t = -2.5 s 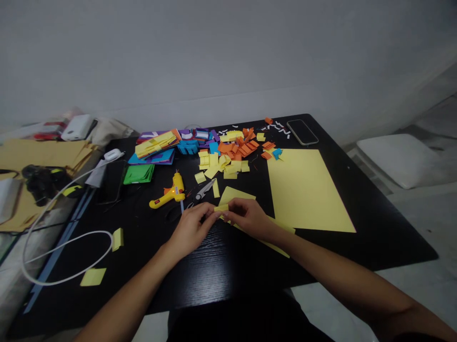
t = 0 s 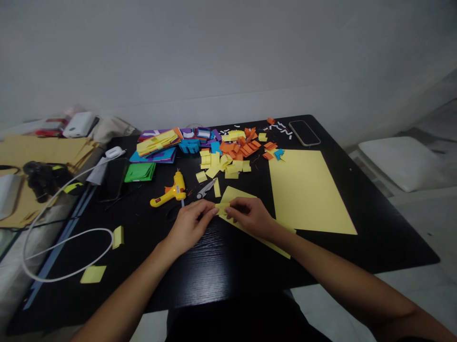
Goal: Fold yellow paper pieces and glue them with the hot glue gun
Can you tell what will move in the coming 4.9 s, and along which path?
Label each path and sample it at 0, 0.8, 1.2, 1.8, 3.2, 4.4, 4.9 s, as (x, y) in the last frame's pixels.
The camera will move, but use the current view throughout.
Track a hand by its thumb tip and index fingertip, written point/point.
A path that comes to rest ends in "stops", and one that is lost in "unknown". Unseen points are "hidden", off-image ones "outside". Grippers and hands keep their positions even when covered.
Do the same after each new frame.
small folded yellow paper piece: (222, 208) (218, 217) stops
rectangular yellow paper strip: (237, 194) (233, 195) (227, 213) (221, 208) (219, 202) (220, 204) (214, 212)
left hand: (216, 209)/(216, 212) (212, 205)/(215, 204) (213, 205)/(212, 212) (207, 201)/(206, 204) (211, 203)/(212, 197) (213, 203)/(209, 201) (210, 199)/(203, 189)
right hand: (224, 210)/(226, 215) (234, 195)/(232, 193) (223, 210)/(224, 208) (226, 204)/(226, 203) (224, 211)/(224, 195) (228, 202)/(228, 203) (221, 224)/(223, 219)

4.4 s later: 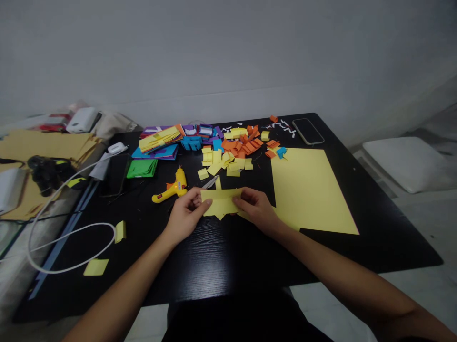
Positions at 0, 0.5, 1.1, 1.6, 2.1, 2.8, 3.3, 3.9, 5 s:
rectangular yellow paper strip: (221, 201) (215, 209) (222, 204) (217, 198) (222, 206) (224, 203) (219, 204) stops
left hand: (214, 200)/(211, 198) (211, 196)/(204, 186) (211, 200)/(210, 195) (199, 196)/(205, 196) (207, 201)/(210, 200) (220, 210)/(216, 205) (216, 206)/(213, 203) (217, 206)/(223, 202) (216, 205)/(220, 203)
right hand: (229, 199)/(230, 201) (222, 221)/(224, 217) (228, 206)/(230, 200) (233, 200)/(232, 184) (226, 220)/(222, 197) (225, 215)/(226, 205) (229, 205)/(230, 204) (228, 204)/(229, 199) (228, 204)/(229, 198)

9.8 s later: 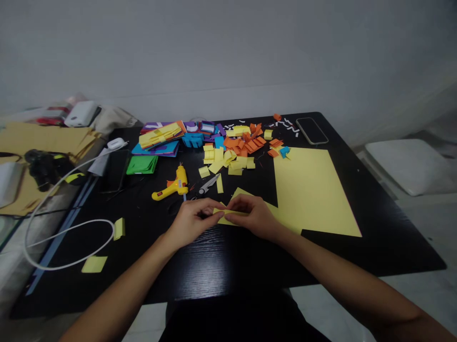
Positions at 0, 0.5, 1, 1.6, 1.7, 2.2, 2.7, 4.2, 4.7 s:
rectangular yellow paper strip: (228, 217) (221, 208) (222, 202) (222, 199) (221, 196) (223, 200) (222, 204) (215, 220) (214, 222)
left hand: (223, 213)/(225, 210) (217, 208)/(217, 204) (207, 198)/(203, 192) (213, 202)/(212, 200) (210, 200)/(209, 199) (206, 199)/(213, 196) (215, 203)/(216, 199) (227, 208)/(225, 214) (228, 208)/(225, 213)
right hand: (224, 217)/(228, 211) (228, 210)/(229, 203) (230, 204)/(233, 198) (230, 203)/(233, 199) (233, 199)/(234, 196) (231, 199)/(233, 194) (231, 201)/(230, 198) (226, 212)/(227, 202) (226, 214)/(226, 206)

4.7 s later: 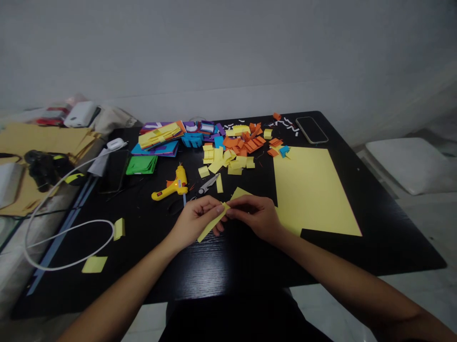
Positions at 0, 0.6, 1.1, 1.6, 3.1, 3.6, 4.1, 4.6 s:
rectangular yellow paper strip: (214, 222) (211, 226) (211, 226) (212, 226) (214, 224) (219, 216) (225, 210) (228, 208)
right hand: (226, 214)/(226, 206) (226, 215)/(225, 210) (227, 213)/(227, 211) (228, 214)/(227, 213) (227, 211)/(228, 214) (230, 204)/(234, 207) (230, 200)/(233, 204) (225, 207)/(227, 209)

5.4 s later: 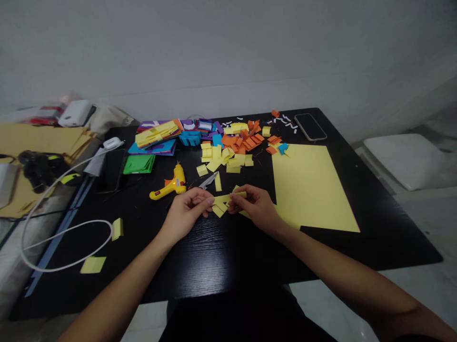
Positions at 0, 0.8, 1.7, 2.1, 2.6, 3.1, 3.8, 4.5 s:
rectangular yellow paper strip: (228, 199) (228, 200) (229, 208) (230, 209) (231, 210) (233, 211) stops
right hand: (229, 196)/(231, 198) (226, 201)/(228, 203) (227, 200)/(225, 205) (232, 192)/(232, 199) (234, 189)/(235, 203) (230, 195)/(227, 197) (234, 189)/(232, 199) (229, 198)/(226, 190)

